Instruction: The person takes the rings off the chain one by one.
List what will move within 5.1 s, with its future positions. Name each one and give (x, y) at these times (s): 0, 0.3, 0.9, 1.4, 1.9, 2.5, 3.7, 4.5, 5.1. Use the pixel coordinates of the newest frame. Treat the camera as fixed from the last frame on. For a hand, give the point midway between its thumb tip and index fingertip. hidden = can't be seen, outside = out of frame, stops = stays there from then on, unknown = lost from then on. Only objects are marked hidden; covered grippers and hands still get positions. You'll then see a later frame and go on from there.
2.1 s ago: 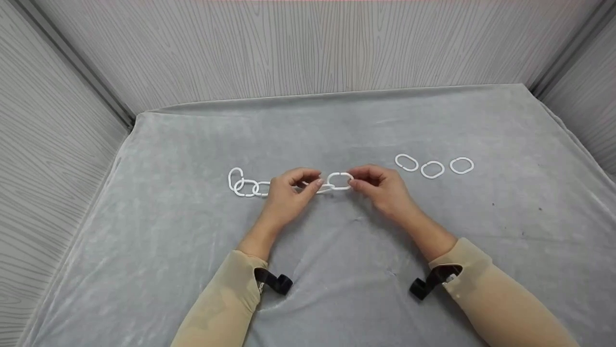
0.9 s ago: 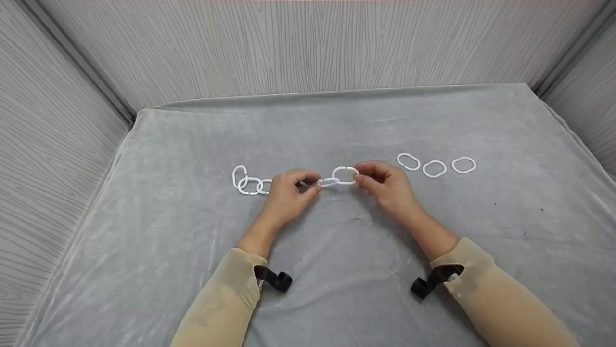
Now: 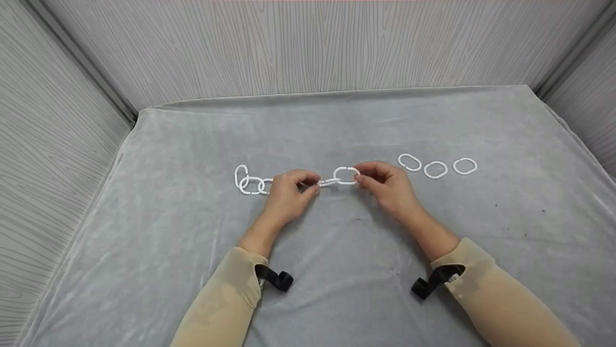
white plastic oval ring: (347, 175) (347, 175) (347, 175) (345, 177) (343, 180) (340, 185) (340, 186) stops
right hand: (351, 170) (351, 170) (351, 170) (350, 171) (347, 175) (344, 178) (343, 180) stops

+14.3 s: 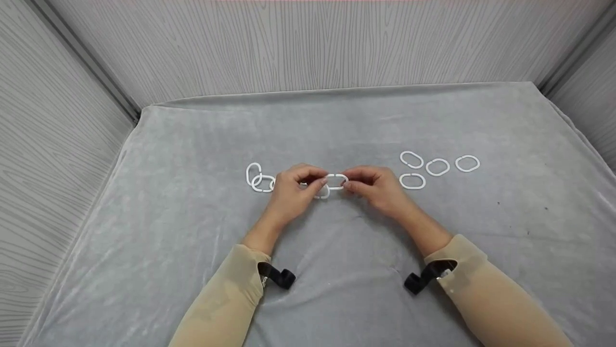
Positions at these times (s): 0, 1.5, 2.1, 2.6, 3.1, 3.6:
right hand: (338, 177) (344, 169) stops

